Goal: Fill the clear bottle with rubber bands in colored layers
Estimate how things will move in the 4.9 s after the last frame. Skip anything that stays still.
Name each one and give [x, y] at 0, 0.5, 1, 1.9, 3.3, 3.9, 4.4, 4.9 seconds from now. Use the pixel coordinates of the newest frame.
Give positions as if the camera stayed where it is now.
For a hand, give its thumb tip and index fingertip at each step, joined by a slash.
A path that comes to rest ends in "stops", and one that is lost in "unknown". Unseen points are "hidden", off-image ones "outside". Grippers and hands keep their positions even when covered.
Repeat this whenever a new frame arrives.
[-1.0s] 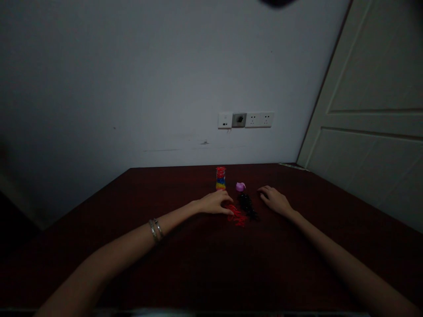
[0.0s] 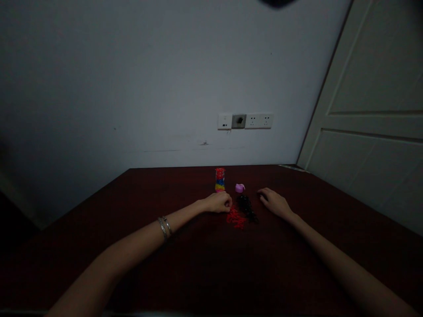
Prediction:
bunch of red rubber bands: [231, 210] [221, 171] [221, 171] [220, 171] hidden hidden hidden hidden
bunch of red rubber bands: hidden hidden hidden hidden hidden [234, 214] [232, 208] [224, 166]
left hand: [229, 210]/[230, 210] [221, 172]/[223, 174] [219, 169]/[220, 171] [218, 168]/[220, 169] [201, 177]/[201, 184] stops
right hand: [261, 196]/[257, 194] [261, 197]/[257, 194] [262, 197]/[257, 194] [262, 197]/[257, 194] [237, 222]/[234, 213] [239, 214]/[236, 215] [235, 208]/[231, 209] [225, 166]/[223, 167]

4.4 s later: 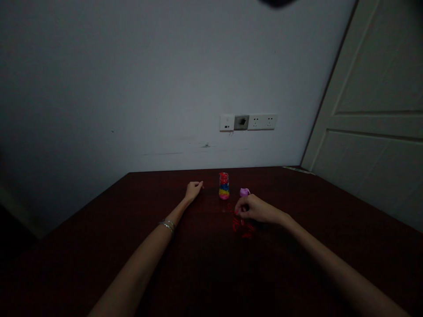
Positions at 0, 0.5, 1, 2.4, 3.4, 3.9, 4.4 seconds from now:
bunch of red rubber bands: [237, 215] [228, 170] [224, 175] [224, 181] hidden hidden hidden
left hand: [203, 182]/[204, 189] [203, 182]/[204, 189] [203, 182]/[204, 189] [201, 179]/[204, 188] [202, 180]/[204, 189] [202, 182]/[203, 186] [227, 220]/[223, 217]
right hand: [240, 215]/[236, 215] [229, 170]/[227, 171] [224, 174]/[222, 174] [214, 169]/[222, 180] [255, 180]/[259, 185] [267, 194]/[267, 191] [268, 194]/[267, 190]

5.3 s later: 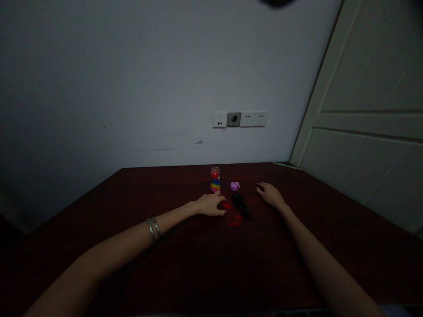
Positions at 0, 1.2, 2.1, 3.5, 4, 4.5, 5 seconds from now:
bunch of red rubber bands: [226, 207] [216, 171] [215, 171] hidden hidden hidden hidden
left hand: [226, 213]/[226, 203] [216, 171]/[217, 171] [214, 170]/[216, 171] [196, 176]/[196, 178] stops
right hand: [257, 188]/[257, 184] [257, 188]/[257, 185] [257, 189]/[257, 185] [260, 184]/[258, 182] [242, 212]/[237, 214] [240, 216]/[234, 218] [241, 226]/[236, 229]

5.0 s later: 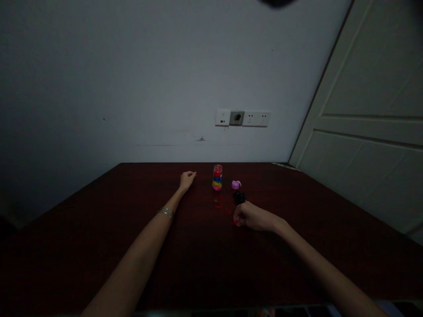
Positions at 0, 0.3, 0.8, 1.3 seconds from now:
bunch of red rubber bands: [237, 222] [236, 223] [229, 188] [217, 168]
right hand: [242, 224]/[237, 226] [243, 225]/[238, 228] [234, 188]/[228, 190] [220, 166]/[216, 166]

